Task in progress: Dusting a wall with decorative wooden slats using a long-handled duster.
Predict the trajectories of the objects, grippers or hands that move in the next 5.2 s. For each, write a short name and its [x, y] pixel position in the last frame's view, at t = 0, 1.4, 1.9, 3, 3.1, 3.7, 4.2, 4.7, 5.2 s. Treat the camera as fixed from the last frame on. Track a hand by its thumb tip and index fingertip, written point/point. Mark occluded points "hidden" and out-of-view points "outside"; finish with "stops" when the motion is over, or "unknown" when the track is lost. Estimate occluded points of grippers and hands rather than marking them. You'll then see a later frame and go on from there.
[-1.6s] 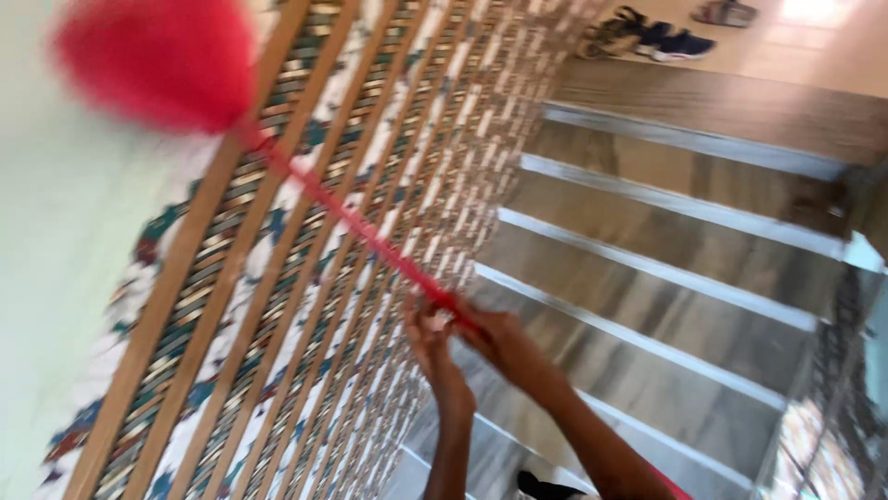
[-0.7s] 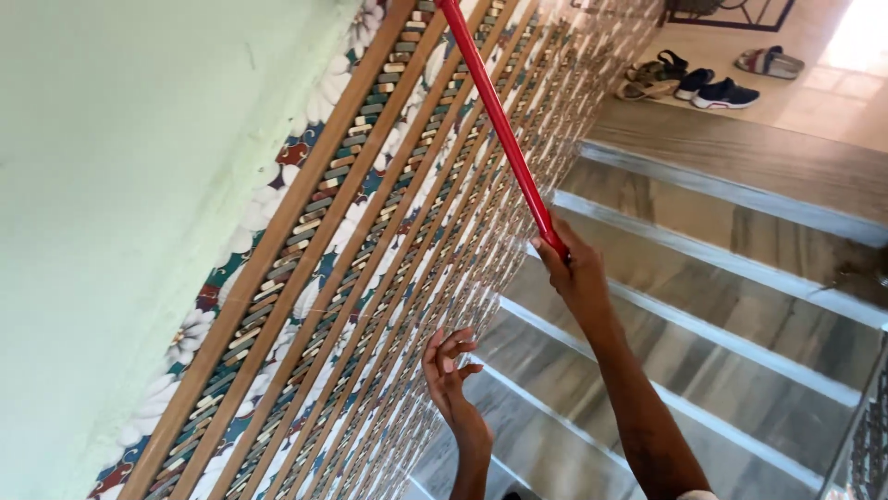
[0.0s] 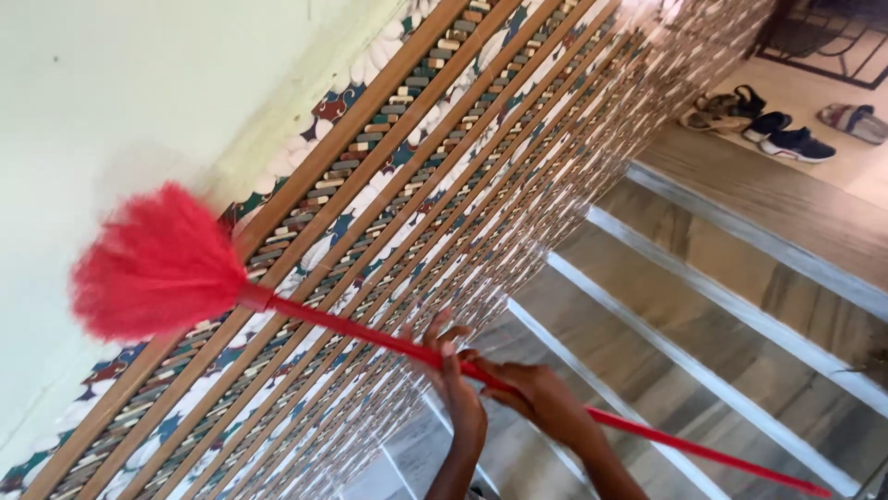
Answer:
red long-handled duster: [364, 333] [321, 350] [426, 248] [566, 264] [560, 259] [635, 133] [504, 259] [472, 254] [529, 216]
left hand: [440, 349]/[402, 327] [409, 360]/[370, 353] [519, 316]/[470, 274] [601, 370]/[595, 333] [608, 373]/[595, 330] [631, 356]/[610, 309] [594, 324]/[535, 286] [550, 323]/[522, 297] [553, 326]/[534, 294]
right hand: [486, 400]/[474, 358] [444, 413]/[426, 375] [498, 375]/[503, 350] [585, 396]/[598, 359] [589, 381]/[601, 341] [646, 258]/[654, 239] [579, 356]/[578, 325] [529, 363]/[527, 353] [558, 322]/[564, 300]

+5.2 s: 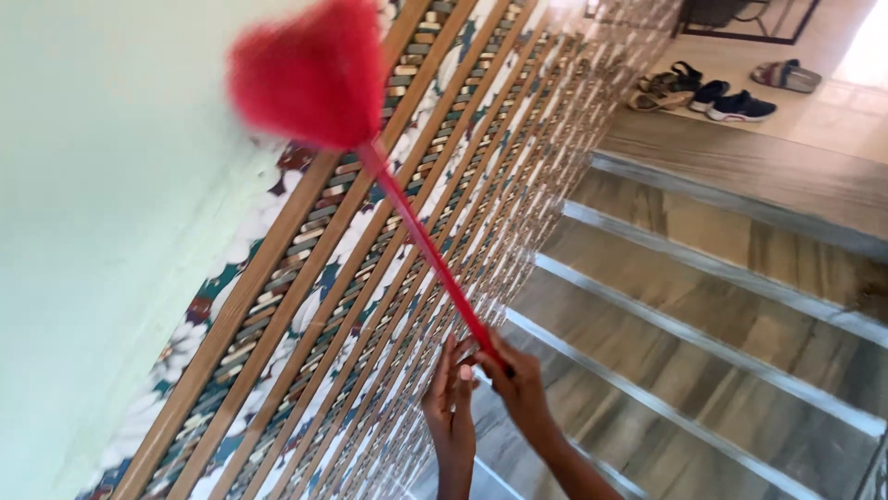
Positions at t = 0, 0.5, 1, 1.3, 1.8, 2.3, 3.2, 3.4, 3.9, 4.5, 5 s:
red long-handled duster: [430, 253] [354, 379] [402, 299] [339, 395] [396, 304] [336, 357] [359, 329] [380, 295] [477, 162] [399, 299] [467, 203]
left hand: [465, 369]/[445, 337] [424, 392]/[403, 374] [455, 374]/[440, 344] [396, 424]/[374, 415] [423, 413]/[395, 386] [401, 395]/[403, 375] [408, 332]/[377, 312] [473, 305]/[409, 294] [516, 291]/[468, 271] [501, 290]/[437, 297] [571, 289]/[523, 254]
right hand: [480, 358]/[482, 333] [462, 429]/[450, 395] [465, 382]/[455, 364] [432, 451]/[417, 427] [441, 382]/[437, 367] [424, 435]/[419, 399] [503, 432]/[496, 394] [516, 396]/[511, 363] [559, 282]/[554, 255] [538, 354]/[524, 326] [555, 316]/[550, 290]

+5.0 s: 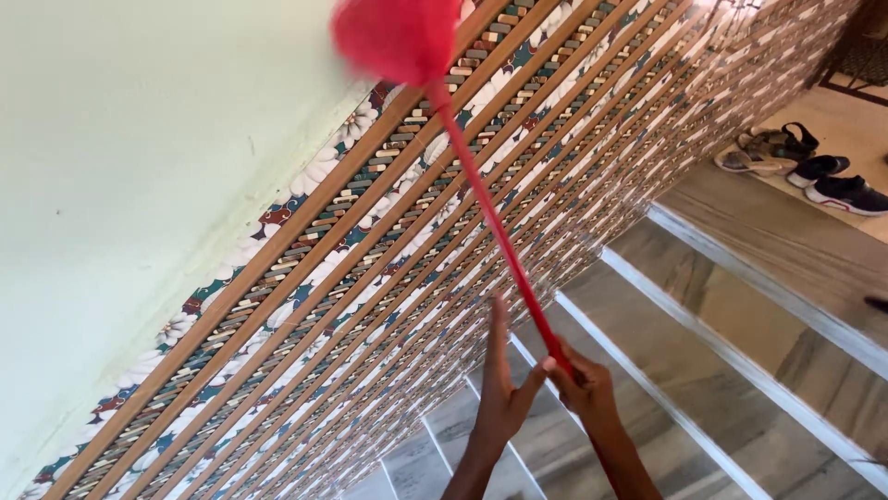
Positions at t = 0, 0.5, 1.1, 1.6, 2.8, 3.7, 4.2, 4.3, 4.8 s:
red long-handled duster: [493, 219] [390, 321] [454, 227] [367, 318] [538, 187] [499, 165] [334, 335] [342, 319] [491, 141]
left hand: [554, 362]/[515, 305] [491, 353]/[414, 354] [464, 349]/[449, 313] [445, 363]/[400, 339] [529, 333]/[471, 284] [461, 326]/[430, 299] [407, 340]/[359, 348] [413, 337]/[361, 340] [446, 323]/[418, 298]
right hand: [552, 367]/[556, 337] [520, 412]/[514, 382] [521, 365]/[522, 339] [475, 401]/[473, 369] [582, 328]/[587, 305] [544, 281]/[546, 255] [441, 382]/[421, 354] [440, 369]/[424, 338] [528, 249]/[531, 227]

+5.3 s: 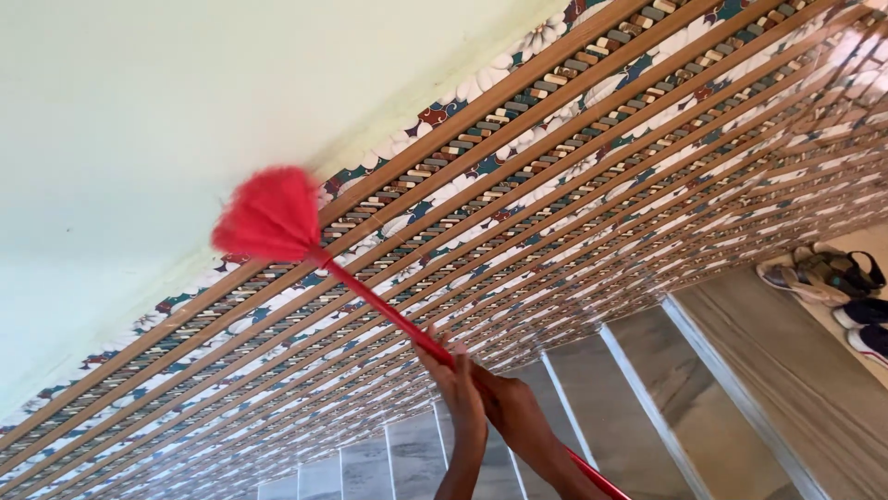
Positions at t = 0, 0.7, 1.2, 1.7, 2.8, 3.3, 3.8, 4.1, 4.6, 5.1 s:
red long-handled duster: [388, 314] [538, 183] [358, 293] [520, 202] [349, 291] [485, 243] [457, 257] [404, 295] [591, 178] [428, 284]
left hand: [468, 349]/[417, 334] [487, 333]/[470, 299] [417, 328]/[380, 315] [516, 338]/[498, 290] [384, 298]/[390, 293] [449, 315]/[458, 293] [472, 321]/[469, 298] [446, 317]/[432, 303] [484, 321]/[482, 302] [482, 323]/[475, 304]
right hand: [476, 393]/[466, 369] [554, 296]/[554, 282] [448, 365]/[433, 331] [528, 291]/[529, 277] [472, 400]/[463, 354] [557, 381]/[568, 343] [521, 401]/[528, 367] [504, 412]/[506, 375] [602, 336]/[613, 310] [519, 406]/[525, 370]

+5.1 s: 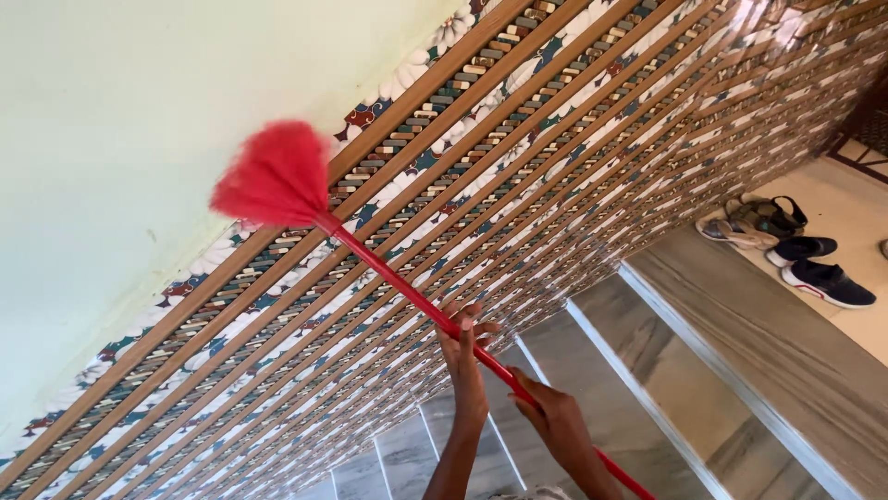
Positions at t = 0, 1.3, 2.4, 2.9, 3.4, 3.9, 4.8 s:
red long-handled duster: [408, 290] [550, 211] [555, 221] [458, 269] [706, 66] [595, 116] [642, 91]
left hand: [466, 324]/[457, 304] [458, 338]/[482, 328] [548, 347]/[509, 297] [559, 341]/[485, 300] [624, 329]/[588, 258] [660, 206]/[672, 171] [671, 227]/[689, 195]
right hand: [511, 401]/[514, 364] [580, 350]/[583, 335] [600, 351]/[614, 324] [554, 376]/[554, 353] [701, 228]/[716, 202] [646, 263]/[663, 230] [675, 228]/[690, 197]

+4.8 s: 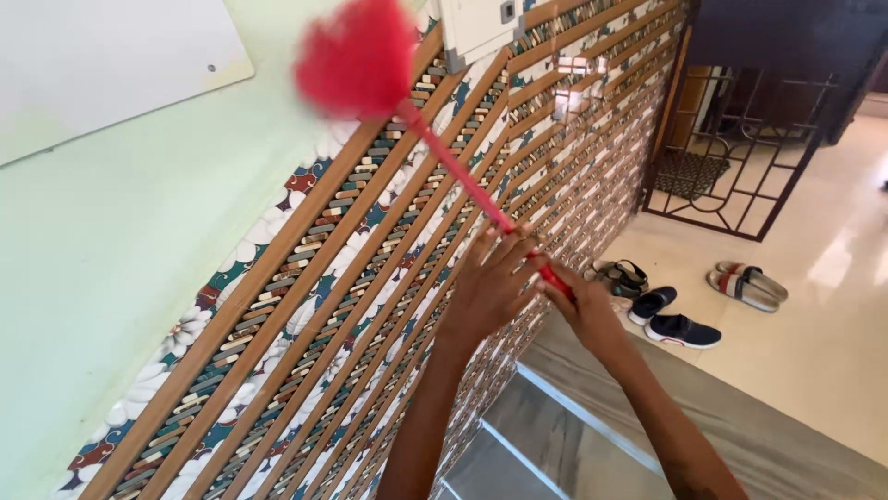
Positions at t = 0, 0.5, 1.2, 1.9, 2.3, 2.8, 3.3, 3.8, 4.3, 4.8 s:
red long-handled duster: [477, 194] [479, 214] [485, 198] [510, 177] [405, 303] [426, 278] [449, 240] [512, 166] [431, 282] [457, 310]
left hand: [539, 289]/[540, 261] [543, 314]/[544, 252] [536, 319]/[521, 267] [536, 339]/[536, 302] [523, 345]/[518, 322] [498, 346]/[494, 325] [487, 347]/[491, 334] [479, 349]/[484, 337] [479, 348]/[473, 326] [465, 372]/[445, 345]
right hand: [544, 288]/[546, 261] [565, 317]/[569, 291] [555, 312]/[554, 300] [563, 289]/[566, 265] [524, 375]/[520, 351] [513, 380]/[511, 347] [530, 318]/[531, 295] [551, 260]/[550, 247] [511, 344]/[510, 327] [523, 391]/[516, 384]

